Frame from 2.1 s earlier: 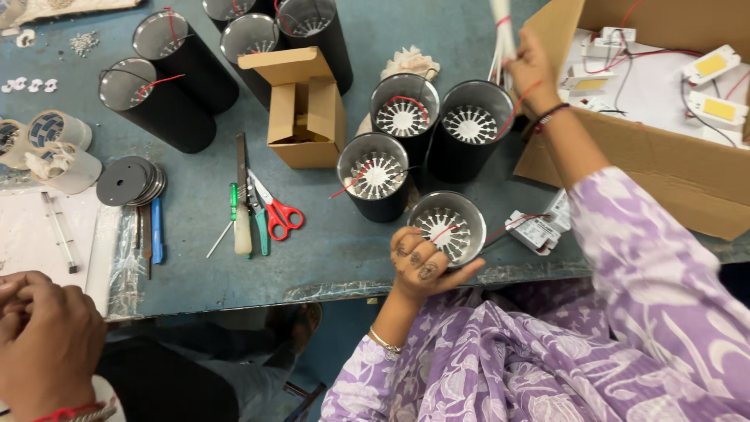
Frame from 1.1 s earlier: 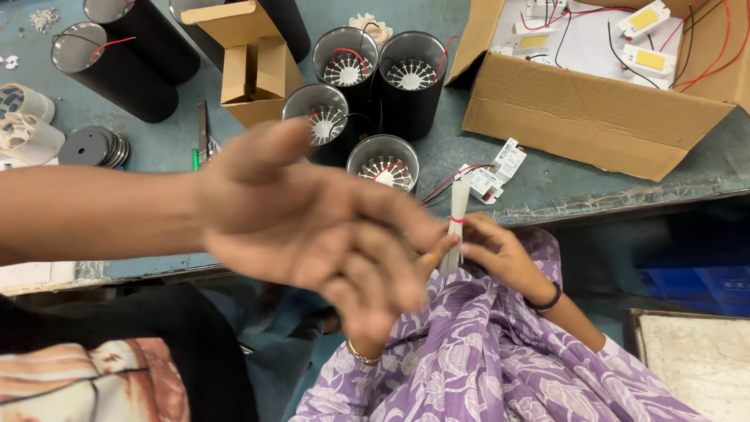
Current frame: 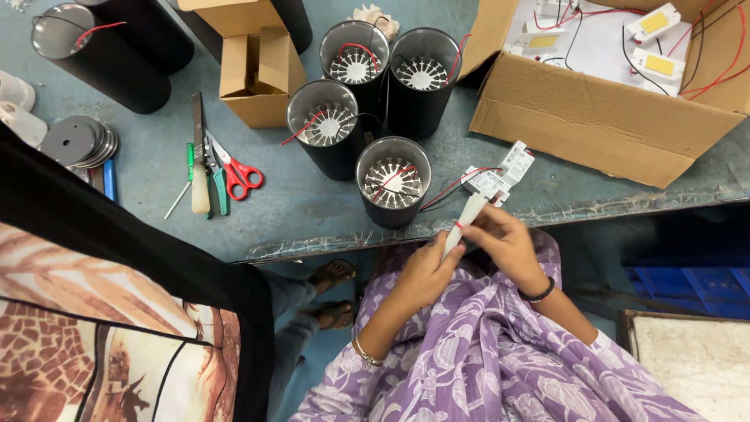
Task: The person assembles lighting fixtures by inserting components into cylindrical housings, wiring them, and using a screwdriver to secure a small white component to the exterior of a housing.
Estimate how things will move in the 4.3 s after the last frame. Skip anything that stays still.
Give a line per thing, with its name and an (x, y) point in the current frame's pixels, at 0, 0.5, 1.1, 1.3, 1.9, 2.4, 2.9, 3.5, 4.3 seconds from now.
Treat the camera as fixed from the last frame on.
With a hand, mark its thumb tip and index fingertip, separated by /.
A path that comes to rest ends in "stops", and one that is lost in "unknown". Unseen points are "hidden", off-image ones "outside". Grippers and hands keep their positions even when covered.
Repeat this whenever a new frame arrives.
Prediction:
bundle of white sleeves: (462, 226) (455, 227) (467, 242) (476, 252) (444, 258) (471, 267) (453, 240) (459, 185) (460, 176)
red rubber band: (459, 225) (455, 236) (464, 257) (483, 256) (456, 254) hidden hidden (479, 151) (497, 168)
white LED driver with wires: (486, 185) (486, 185) (486, 185) (486, 185) (486, 185) (486, 185) (486, 185) (494, 110) (485, 126)
white LED driver with wires: (516, 163) (516, 163) (516, 163) (516, 163) (516, 163) (516, 163) (516, 163) (530, 127) (522, 144)
left hand: (460, 249)/(453, 242) (452, 247)/(458, 247) (460, 268)/(456, 276) (459, 279)/(457, 288) (435, 280)/(437, 291) (455, 293)/(451, 297) (446, 262)/(437, 267) (450, 202)/(437, 201) (459, 222)/(449, 192)
right hand: (467, 231)/(467, 219) (460, 242)/(469, 240) (488, 215)/(510, 227) (543, 180)/(558, 196) (465, 259)/(480, 252) (518, 217)/(525, 227) (487, 231)/(491, 227) (477, 145)/(490, 149) (504, 195)/(508, 196)

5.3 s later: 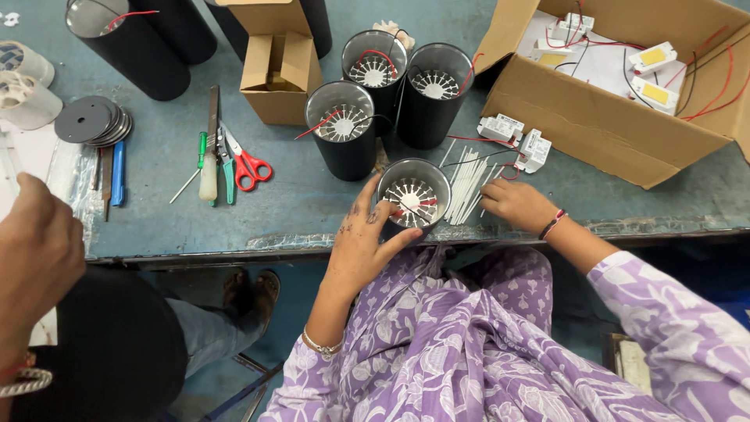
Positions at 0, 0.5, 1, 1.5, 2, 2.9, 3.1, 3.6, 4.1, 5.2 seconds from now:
thin white sleeve: hidden hidden (493, 219) (529, 216) (563, 198) (525, 135) (519, 135) (511, 155) (485, 164) (450, 180)
left hand: (415, 231)/(394, 214) (423, 209)/(420, 194) (427, 209)/(406, 208) (435, 221)/(439, 209) (453, 202)/(451, 193) (451, 196)/(463, 181) (451, 196)/(463, 181) (454, 200)/(456, 184) (451, 201)/(450, 175) (435, 205)/(435, 187)
right hand: (494, 208)/(485, 202) (479, 209)/(470, 200) (483, 224)/(484, 215) (491, 224)/(495, 205) (504, 210)/(521, 184) (507, 161)/(522, 119) (501, 162)/(515, 123) (474, 191)/(470, 175) (460, 195)/(455, 186) (452, 197)/(453, 181)

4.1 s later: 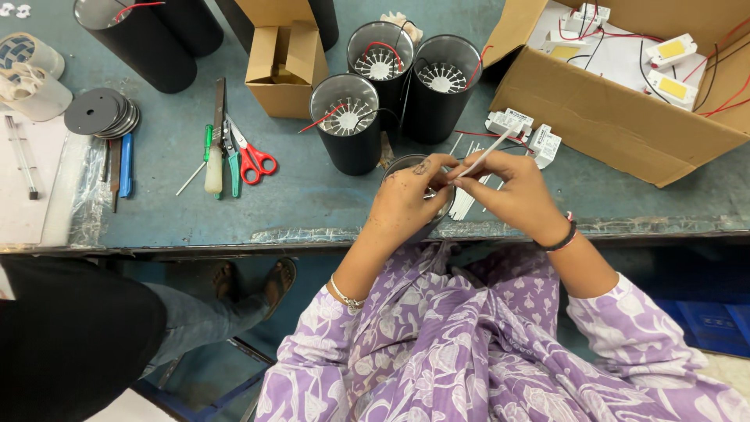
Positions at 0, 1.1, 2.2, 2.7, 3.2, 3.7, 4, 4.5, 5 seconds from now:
thin white sleeve: (485, 152) (451, 169) hidden hidden hidden hidden hidden hidden hidden
thin white sleeve: hidden hidden hidden hidden (519, 98) (479, 174) (464, 180) (461, 149) (423, 144)
left hand: (451, 189)/(450, 164) (436, 195)/(437, 176) (413, 197)/(415, 188) (404, 183)/(413, 178) (402, 186)/(410, 178) (397, 200)/(405, 207) (408, 212)/(417, 210) (414, 224)/(414, 219) (415, 224)/(414, 220)
right hand: (460, 183)/(455, 175) (452, 186)/(453, 170) (450, 167)/(447, 161) (444, 165)/(442, 161) (506, 107)/(500, 99) (460, 189)/(448, 169) (424, 206)/(413, 192) (433, 193)/(424, 157) (420, 194)/(410, 169)

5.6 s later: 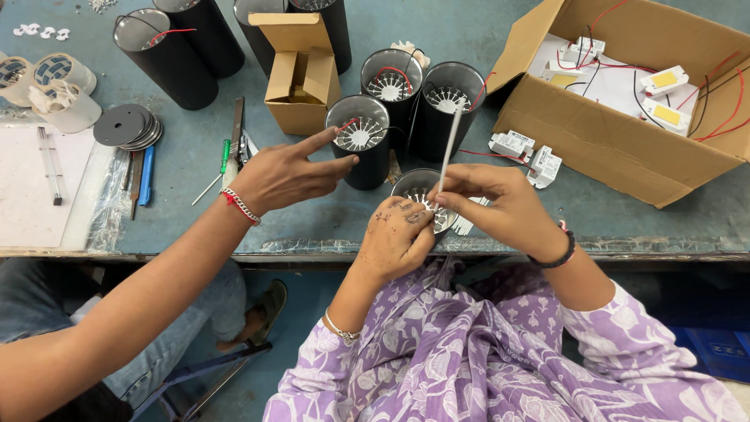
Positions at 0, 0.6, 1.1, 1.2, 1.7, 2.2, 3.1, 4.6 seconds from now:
thin white sleeve: (449, 152) (466, 172) (453, 167) (452, 167) (454, 169) (492, 186) (475, 198) hidden
left hand: (430, 228)/(431, 224) (437, 225)/(437, 223) (442, 228)/(439, 228) (443, 229)/(438, 230) (437, 226)/(437, 222) (432, 213)/(434, 202) (412, 211)/(409, 199) (397, 201)/(395, 198)
right hand: (444, 200)/(435, 180) (445, 210)/(441, 195) (445, 212)/(441, 193) (445, 211)/(441, 193) (450, 211)/(446, 198) (456, 208)/(447, 195) (434, 199)/(431, 193) (414, 206)/(408, 201)

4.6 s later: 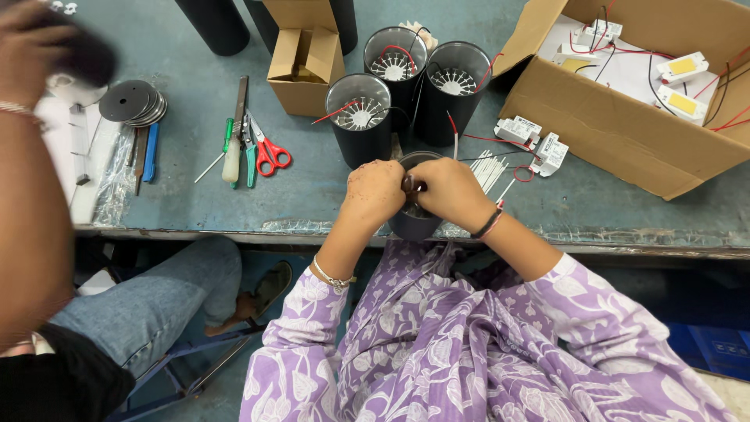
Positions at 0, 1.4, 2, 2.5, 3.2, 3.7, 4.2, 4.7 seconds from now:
black cylindrical lamp housing: (416, 199) (416, 206) (405, 200) (406, 229) (327, 193) (286, 166) (320, 176) (338, 182)
thin white sleeve: (456, 145) (442, 161) (431, 223) (421, 278) hidden hidden hidden hidden
left hand: (399, 187)/(397, 183) (426, 170)/(436, 144) (445, 199)/(451, 192) (437, 266)/(443, 208) (352, 211)/(338, 150) (311, 168)/(289, 117) (337, 195)/(334, 143) (359, 205)/(364, 157)
right hand: (416, 192)/(409, 186) (417, 225)/(432, 201) (499, 202)/(496, 195) (479, 211)/(471, 203) stops

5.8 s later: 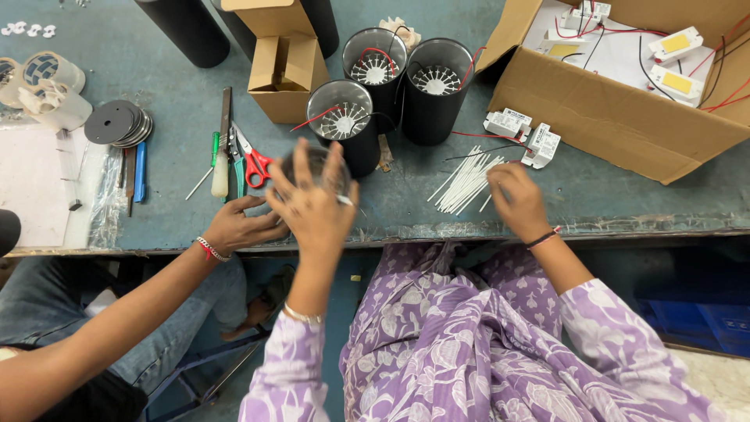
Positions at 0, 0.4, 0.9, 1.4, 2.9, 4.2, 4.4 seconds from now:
black cylindrical lamp housing: (316, 185) (358, 203) (340, 192) (345, 194) (345, 205) (357, 215) (340, 204)
thin white sleeve: (345, 200) (435, 228) (420, 220) (407, 212) hidden hidden hidden
white LED driver with wires: (540, 147) (540, 147) (540, 147) (540, 147) (401, 203) (422, 197) (424, 196)
green-handled screwdriver: (214, 148) (214, 148) (214, 148) (214, 148) (214, 148) (250, 169) (414, 166)
left hand: (351, 184)/(340, 147) (404, 237)/(419, 216) (407, 225)/(412, 212) (409, 246)/(423, 226) (421, 229)/(424, 220) (309, 197)/(321, 195) (421, 225)/(423, 214)
right hand: (490, 182)/(489, 178) (495, 190)/(494, 183) (479, 185)/(472, 168) (464, 188)/(452, 181) (369, 172)/(378, 167) (273, 176)/(259, 162) (407, 181)/(407, 171)

